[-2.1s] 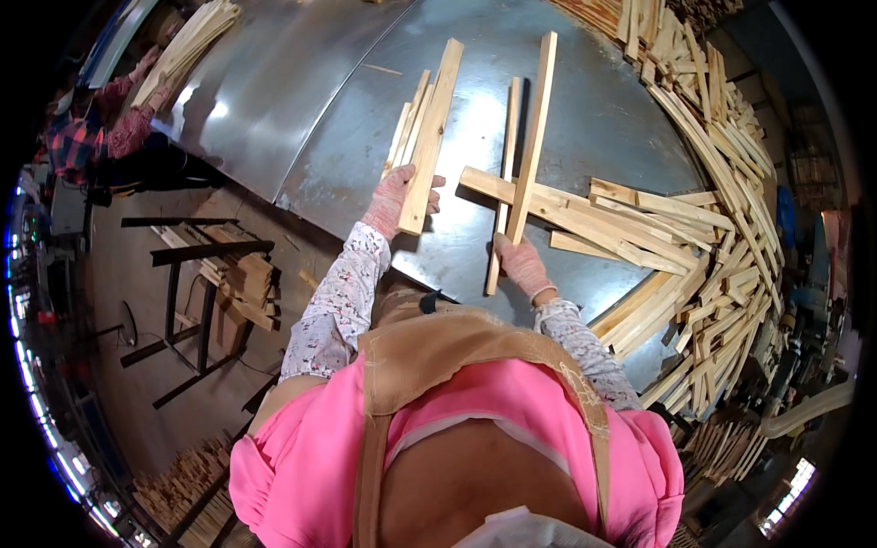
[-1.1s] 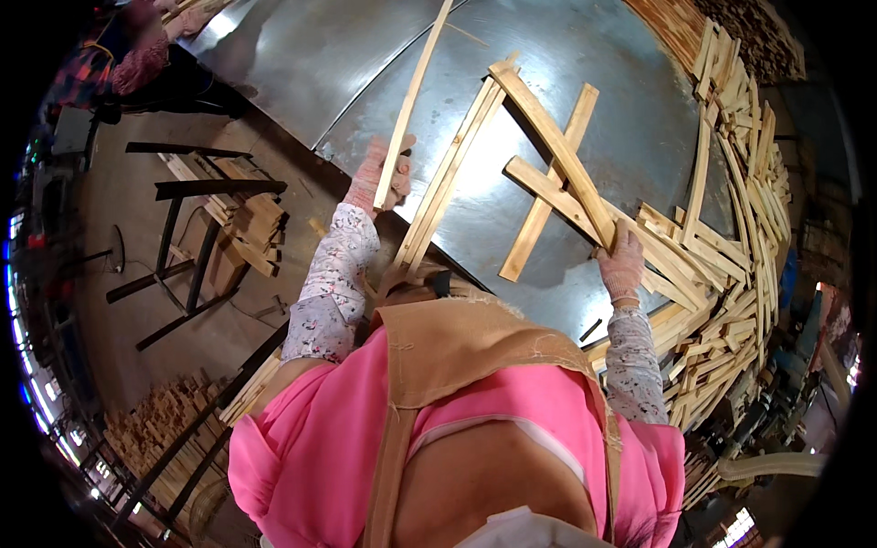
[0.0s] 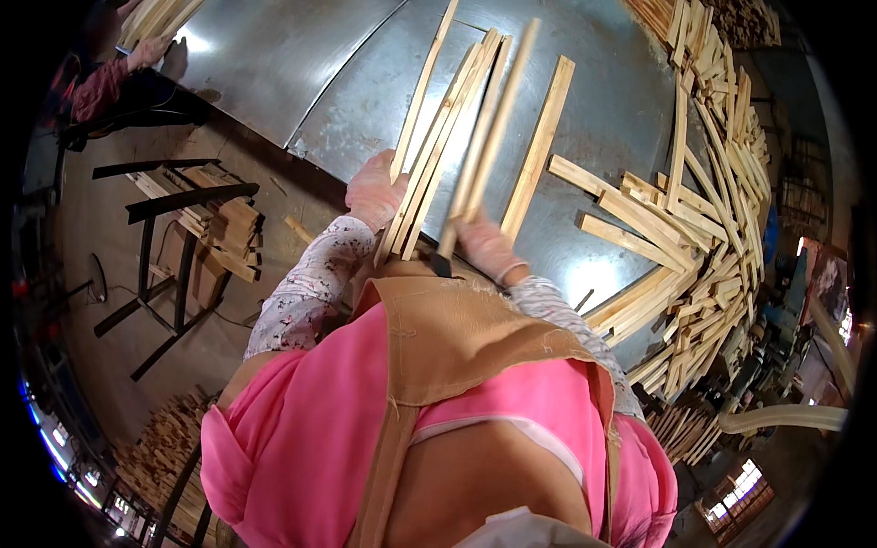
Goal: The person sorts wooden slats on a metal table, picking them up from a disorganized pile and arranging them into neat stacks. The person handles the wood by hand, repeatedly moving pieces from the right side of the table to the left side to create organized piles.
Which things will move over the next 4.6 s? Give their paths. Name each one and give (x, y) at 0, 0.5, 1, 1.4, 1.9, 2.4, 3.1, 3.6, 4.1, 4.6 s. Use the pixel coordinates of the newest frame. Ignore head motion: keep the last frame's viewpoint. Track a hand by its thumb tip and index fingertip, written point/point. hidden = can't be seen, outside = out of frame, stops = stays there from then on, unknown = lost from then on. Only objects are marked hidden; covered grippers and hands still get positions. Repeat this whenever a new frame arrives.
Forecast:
pale curved wooden slat: (422, 85) (422, 86) (399, 102) (401, 84) (375, 84) (359, 77) (345, 80) stops
flat yellowish wooden slat: (540, 148) (540, 148) (540, 148) (540, 148) (540, 148) (534, 151) (504, 120) (514, 127) (508, 129) (490, 136)
pair of wooden slats: (486, 137) (463, 135) (472, 139) (475, 155) (474, 137) (474, 137) (477, 120) hidden hidden hidden
bundle of pale wooden slats: (437, 144) (437, 144) (437, 144) (437, 144) (433, 128) (439, 130) (453, 115) (433, 106) (431, 117) (463, 144)
left hand: (406, 174)/(391, 156) (403, 175)/(386, 156) (383, 176)/(373, 157) (374, 171)/(365, 151) (369, 144)/(364, 125) (340, 145)/(319, 118) (447, 208)/(430, 149) (409, 198)/(391, 146) (418, 166)/(399, 130) (450, 164)/(434, 156)
right hand: (451, 231)/(458, 225) (487, 59)/(503, 42) (502, 39)/(519, 26) (495, 55)/(505, 36) outside (517, 137)/(546, 126) (476, 149)/(515, 130) (490, 160)/(526, 131) (491, 154)/(520, 129) (456, 153)/(478, 134)

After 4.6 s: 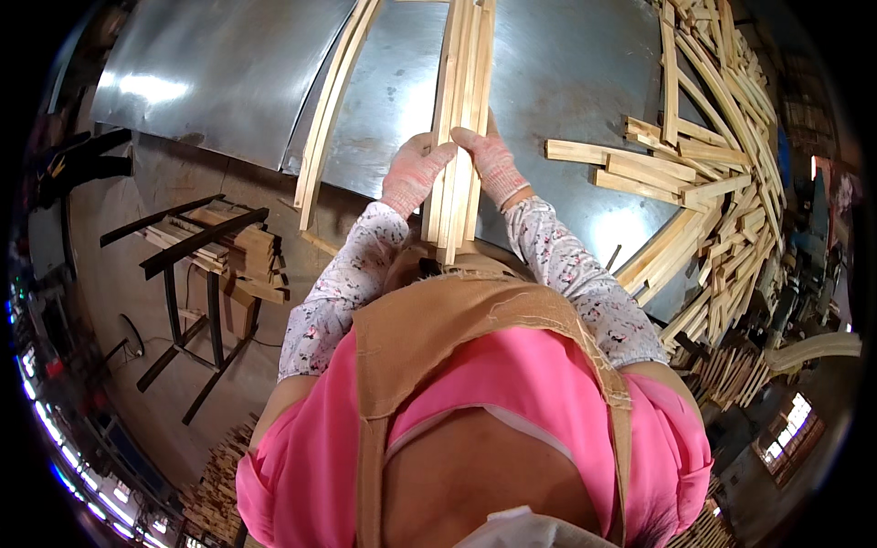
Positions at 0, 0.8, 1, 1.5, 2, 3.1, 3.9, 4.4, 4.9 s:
long wooden slat: (670, 79) (670, 79) (670, 79) (667, 65) (528, 67) hidden hidden hidden hidden
bundle of pale wooden slats: (456, 123) (481, 93) (475, 102) (479, 85) (498, 76) (442, 103) (445, 120) (427, 126) (466, 70)
light wooden slat: (606, 155) (606, 155) (606, 155) (606, 155) (606, 155) (606, 155) (606, 155) (546, 140) (479, 129)
left hand: (447, 147)/(430, 141) (405, 131)/(372, 104) (485, 142)/(450, 113) (484, 150)/(448, 105) (517, 143)/(479, 95) (511, 159)/(496, 147) (442, 164)/(404, 116) (419, 239)/(398, 224) (453, 243)/(449, 226)
right hand: (451, 134)/(469, 109) (487, 134)/(513, 98) (471, 136)/(482, 116) (643, 112)/(657, 107) (665, 89)/(676, 84) (560, 127)/(548, 128) (515, 143)/(525, 128) (514, 166)/(518, 152) (483, 139)/(487, 139)

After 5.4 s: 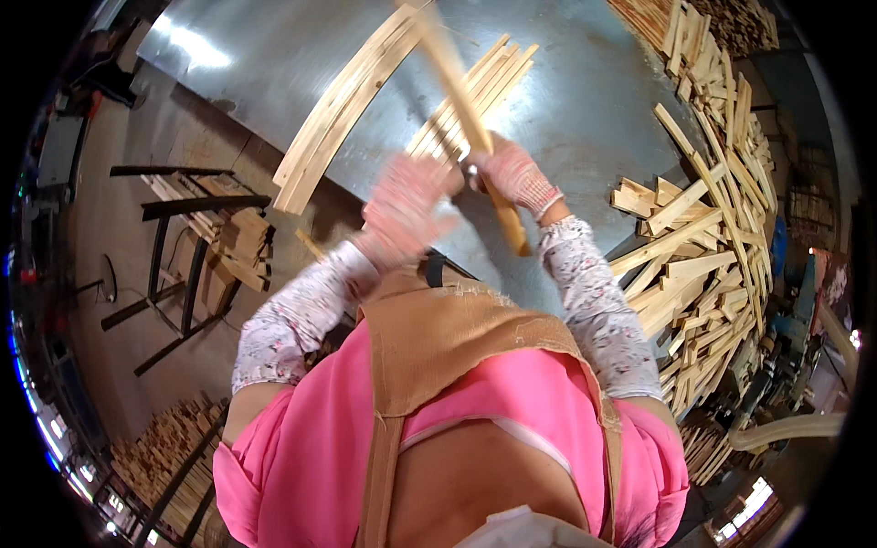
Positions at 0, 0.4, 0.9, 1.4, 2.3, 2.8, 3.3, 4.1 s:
light wooden slat: (469, 121) (398, 93) (384, 86) (415, 105) (654, 360) (579, 438) hidden hidden
short pale wooden slat: hidden hidden hidden hidden hidden hidden (636, 238) (484, 114)
orange-brown wooden slat: hidden hidden hidden hidden hidden hidden (668, 230) (573, 127)
left hand: (456, 210)/(452, 174) (361, 135)/(342, 131) (353, 136)/(340, 126) (415, 115)/(416, 110) (663, 374)/(663, 359) (597, 370)/(595, 359) (607, 386)/(602, 371) (418, 102)/(433, 77)
right hand: (468, 173)/(463, 152) (529, 152)/(539, 129) (506, 215)/(507, 203) (446, 139)/(431, 133) (624, 392)/(632, 388) (573, 429)/(566, 432) (605, 419)/(607, 421) (597, 185)/(610, 163)

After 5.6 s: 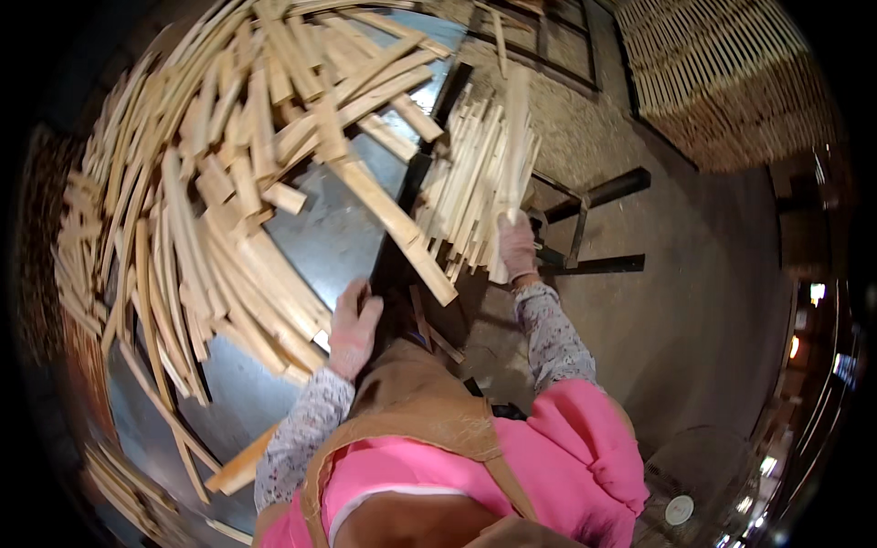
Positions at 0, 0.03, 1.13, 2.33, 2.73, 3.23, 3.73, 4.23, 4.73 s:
short pale wooden slat: (514, 158) (533, 170) hidden hidden hidden hidden hidden hidden hidden
orange-brown wooden slat: (247, 456) (247, 456) (247, 456) (247, 456) (247, 456) (247, 456) (251, 503) (267, 518) (267, 518)
knotty yellow wooden slat: (231, 406) (231, 406) (231, 406) (259, 505) (255, 505) (269, 537) (266, 525) (237, 482) (241, 487)
curved tan wooden slat: hidden hidden (184, 430) (166, 421) (138, 466) (154, 473) stops
golden wooden slat: hidden hidden (197, 496) (197, 496) (197, 496) (197, 496) (197, 496) (197, 496) (185, 428)
left hand: (371, 304)/(360, 288) (377, 315)/(366, 299) (293, 471)/(286, 468) (240, 527)/(234, 508) (239, 530)/(233, 512) outside/(261, 544) outside/(244, 539) (223, 527)/(226, 507) (230, 517)/(232, 499)
right hand: (495, 216)/(500, 211) (508, 214)/(514, 213) (302, 416)/(268, 394) (166, 390)/(152, 392) (145, 446)/(131, 434) (279, 524)/(270, 518) (265, 514)/(261, 496) (209, 478)/(187, 463) (211, 412)/(188, 407)

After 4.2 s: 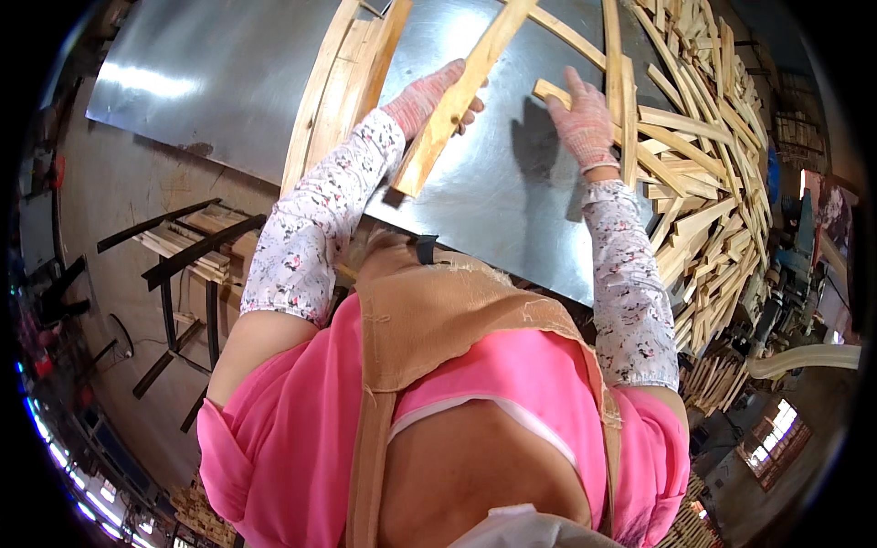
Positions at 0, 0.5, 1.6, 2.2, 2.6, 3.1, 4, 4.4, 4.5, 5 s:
knotty yellow wooden slat: (462, 93) (471, 103) (614, 393) hidden hidden hidden hidden hidden hidden hidden
long curved wooden slat: (575, 38) (575, 38) (575, 38) (575, 38) (575, 38) (575, 38) (580, 34) (552, 60) (561, 66) (514, 82)
curved tan wooden slat: (612, 55) (612, 55) (578, 86) (580, 106) (582, 122) (496, 82) (403, 85) stops
golden wooden slat: (623, 140) (626, 134) hidden hidden (637, 144) (574, 95) (668, 2) outside stops
tan wooden slat: hidden hidden hidden hidden hidden (619, 52) (619, 52) (622, 59) (634, 72) (678, 89)
left hand: (458, 56)/(482, 83) (469, 82)/(489, 103) (606, 121)/(599, 87) (603, 138)/(596, 117) (581, 137)/(577, 127) (500, 99)/(496, 77) (582, 49)/(572, 25) (514, 33)/(511, 20) (518, 40)/(513, 27) (499, 100)/(502, 117)
right hand: (546, 98)/(571, 75) (596, 150)/(611, 125) (596, 390)/(591, 388) (605, 379)/(606, 384) (658, 253)/(669, 241) (588, 142)/(594, 119) (633, 37)/(639, 46) (608, 82)/(625, 78) (625, 97)/(640, 89) (656, 122)/(679, 123)

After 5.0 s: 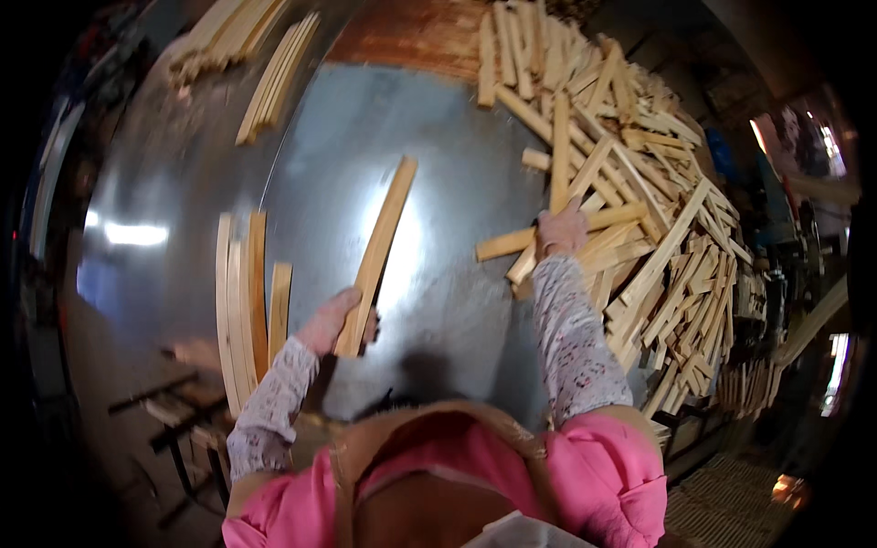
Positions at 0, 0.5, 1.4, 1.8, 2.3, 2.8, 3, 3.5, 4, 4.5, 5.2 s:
pale curved wooden slat: (223, 312) (223, 312) (223, 312) (223, 312) (223, 312) (229, 306) (229, 290) (214, 306) (221, 291) (219, 295) (308, 272)
orange-brown wooden slat: (256, 295) (256, 295) (273, 312) (272, 311) (312, 304) (316, 297) (315, 299) (288, 272) (288, 272) (325, 287) (362, 279)
long curved wooden slat: (378, 253) (280, 361) (288, 337) (291, 333) hidden hidden hidden hidden hidden hidden hidden
tan wooden slat: (559, 164) (397, 293) (299, 319) (304, 314) (324, 307) (330, 299) (328, 300) (303, 273) (303, 273) (330, 279) (346, 300)
pale knotted wooden slat: (240, 326) (240, 326) (240, 326) (240, 326) (240, 326) (240, 326) (240, 326) (242, 350) (214, 298) (212, 302) (311, 279)
left hand: (356, 287)/(369, 299) (386, 331)/(374, 319) (257, 364)/(240, 357) (265, 369)/(252, 364) (329, 370)/(317, 356) (257, 379)/(236, 366) (240, 367)/(217, 353) (218, 377)/(206, 368) (233, 360)/(214, 352) (234, 363)/(211, 351) (324, 358)/(300, 344)
right hand: (550, 214)/(576, 200) (387, 323)/(397, 301) (298, 361)/(323, 314) (303, 358)/(325, 311) (318, 349)/(340, 295) (328, 341)/(346, 287) (331, 337)/(341, 289) (248, 343)/(231, 338) (220, 323)/(229, 318) (348, 345)/(362, 300) (360, 325)/(363, 343)

